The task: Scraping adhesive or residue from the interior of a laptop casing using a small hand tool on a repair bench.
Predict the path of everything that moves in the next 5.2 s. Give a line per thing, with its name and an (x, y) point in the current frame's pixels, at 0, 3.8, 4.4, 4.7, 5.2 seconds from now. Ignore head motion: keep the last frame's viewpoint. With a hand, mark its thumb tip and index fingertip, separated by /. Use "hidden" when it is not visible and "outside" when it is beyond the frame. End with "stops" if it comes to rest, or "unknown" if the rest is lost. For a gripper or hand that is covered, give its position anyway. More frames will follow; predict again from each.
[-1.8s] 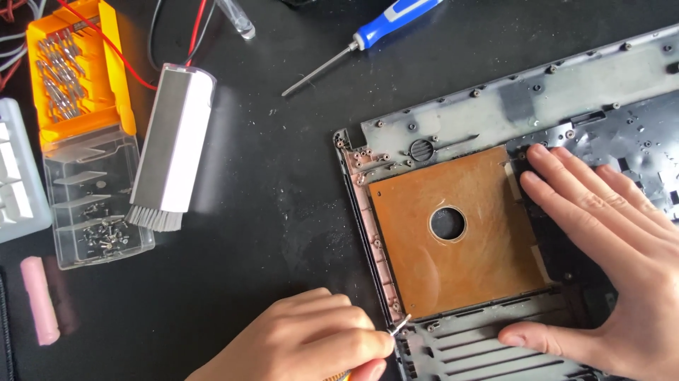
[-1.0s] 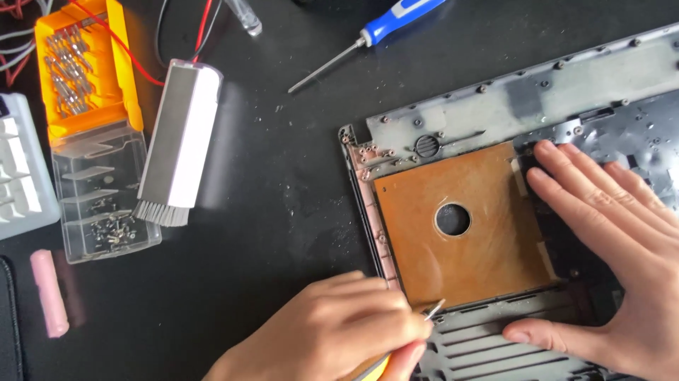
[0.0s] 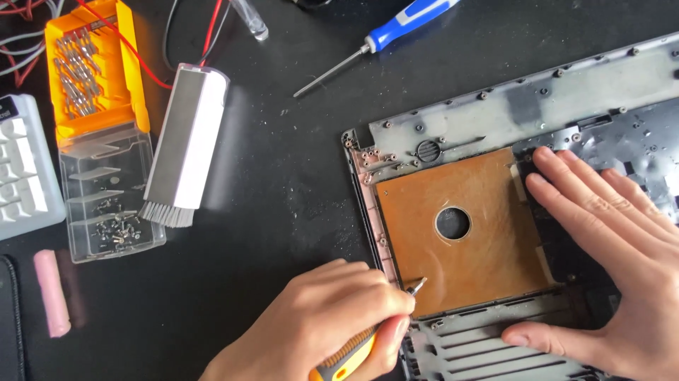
yellow-handled screwdriver: (359, 347) hidden hidden hidden outside
multicolored knitted cloth: hidden (409, 305) (398, 298) (414, 326) (297, 225)
right hand: (500, 343)/(533, 173) (538, 337)/(465, 288) (458, 325)/(438, 272) (459, 380)/(458, 287) (290, 310)/(268, 225)

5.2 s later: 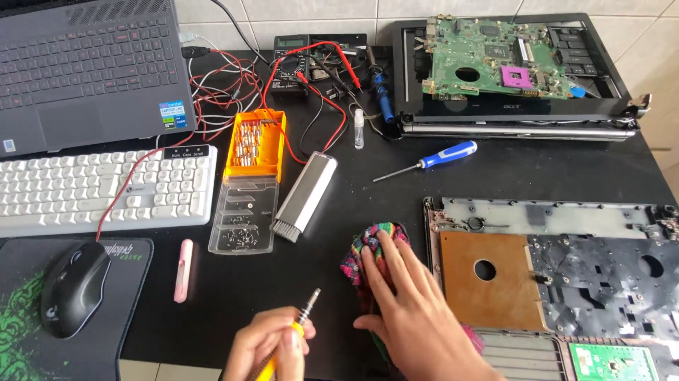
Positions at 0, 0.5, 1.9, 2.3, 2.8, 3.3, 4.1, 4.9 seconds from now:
yellow-handled screwdriver: (280, 351) (271, 346) (226, 334) (235, 348) (243, 346) (241, 351) (237, 345) (250, 324)
multicolored knitted cloth: (377, 259) (366, 230) (345, 278) (358, 235) (364, 320) (363, 244) (335, 293) (531, 163)
left hand: (295, 341)/(290, 324) (286, 330)/(287, 322) (224, 318)/(230, 310) (241, 316)/(245, 307) (250, 319)/(251, 314) (248, 319)/(251, 311) (240, 319)/(244, 310) (242, 322)/(246, 312)
right hand: (354, 322)/(365, 253) (353, 266)/(355, 219) (335, 317)/(317, 280) (393, 233)/(375, 225) (370, 335)/(387, 315) (388, 267)/(381, 260) (347, 309)/(333, 294) (529, 191)/(528, 147)

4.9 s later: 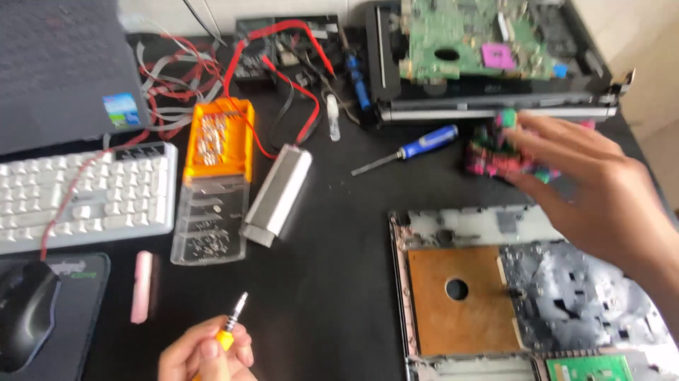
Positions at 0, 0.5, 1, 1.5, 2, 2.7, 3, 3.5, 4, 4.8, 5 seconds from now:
yellow-handled screwdriver: (222, 343) (362, 348) (395, 334) (403, 335) (403, 344) (396, 340) (395, 336) (394, 332) (388, 342) (391, 352) (391, 345)
multicolored knitted cloth: (511, 150) (523, 160) stops
laptop casing with copper-colored plate: (536, 305) (537, 297) (519, 291) (508, 295) (509, 297) stops
left hand: (212, 342)/(217, 330) (359, 348)/(366, 334) (396, 317)/(409, 317) (419, 305)/(418, 309) (420, 314)/(417, 316) (416, 311)/(417, 312) (412, 305)/(415, 311) (413, 302)/(413, 302) (404, 311)/(408, 318) (407, 318)/(411, 326) (408, 312)/(411, 316)
right hand: (511, 181)/(508, 134) (533, 323)/(525, 272) (519, 299)/(508, 257) stops

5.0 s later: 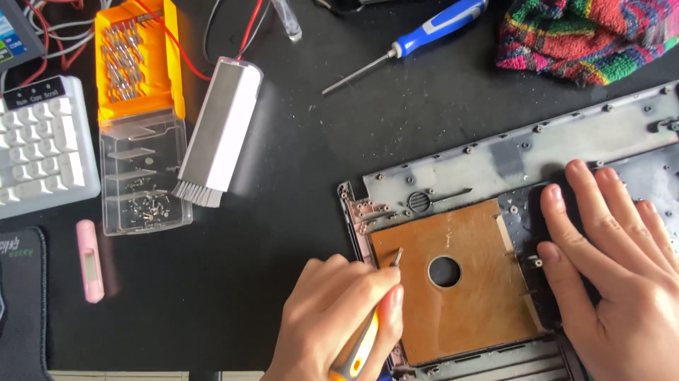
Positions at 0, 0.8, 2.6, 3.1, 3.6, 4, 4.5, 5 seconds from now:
yellow-handled screwdriver: (365, 331) (402, 343) (413, 351) (454, 352) (462, 342) (491, 334) (481, 343) (487, 331)
laptop casing with copper-colored plate: (541, 254) (542, 252) (545, 246) (546, 249) (555, 250) stops
left hand: (392, 284)/(395, 291) (418, 288)/(418, 295) (415, 380)/(398, 372) (437, 368)/outside (450, 351)/(454, 370) (485, 343)/(477, 365) (456, 351)/(463, 380) (473, 342)/(477, 358)

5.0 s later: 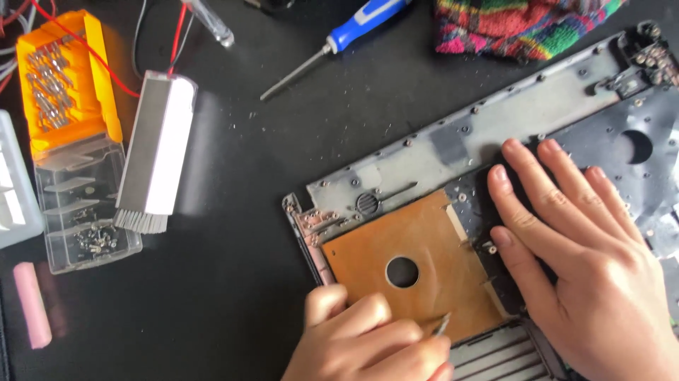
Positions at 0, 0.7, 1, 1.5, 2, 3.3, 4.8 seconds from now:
yellow-handled screwdriver: (441, 328) (436, 334) (446, 339) (486, 329) (454, 342) (417, 352) (428, 350)
laptop casing with copper-colored plate: (509, 235) (511, 234) (515, 232) (524, 232) stops
left hand: (427, 341)/(434, 357) (434, 345)/(439, 363) (421, 357)/(434, 377) (478, 344)/(453, 380) (444, 361)/outside (440, 309)/(442, 313) (459, 295)/(454, 302)

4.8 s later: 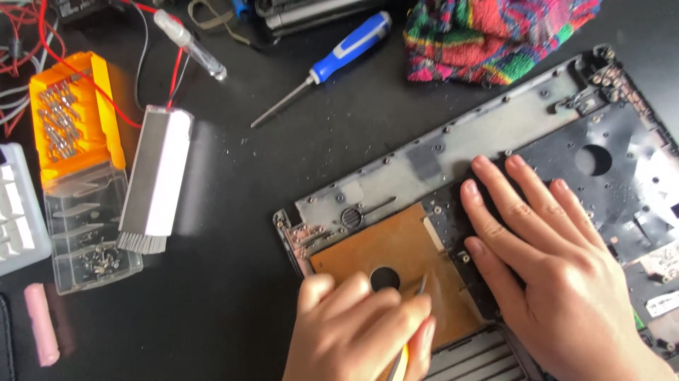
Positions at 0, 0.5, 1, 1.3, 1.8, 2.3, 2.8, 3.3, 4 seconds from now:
yellow-handled screwdriver: (401, 355) (436, 351) (428, 324) (413, 325) (316, 363) (317, 353) (304, 370) (296, 350) (286, 355)
laptop casing with copper-colored plate: (493, 246) (494, 241) (491, 245) (488, 245) (475, 244) stops
left hand: (428, 303)/(425, 310) (457, 306)/(453, 307) (430, 334)/(438, 332) (412, 337)/(421, 338) (321, 315)/(333, 319) (331, 302)/(332, 304) (314, 318)/(325, 317) (314, 301)/(322, 303) (309, 302)/(317, 300)

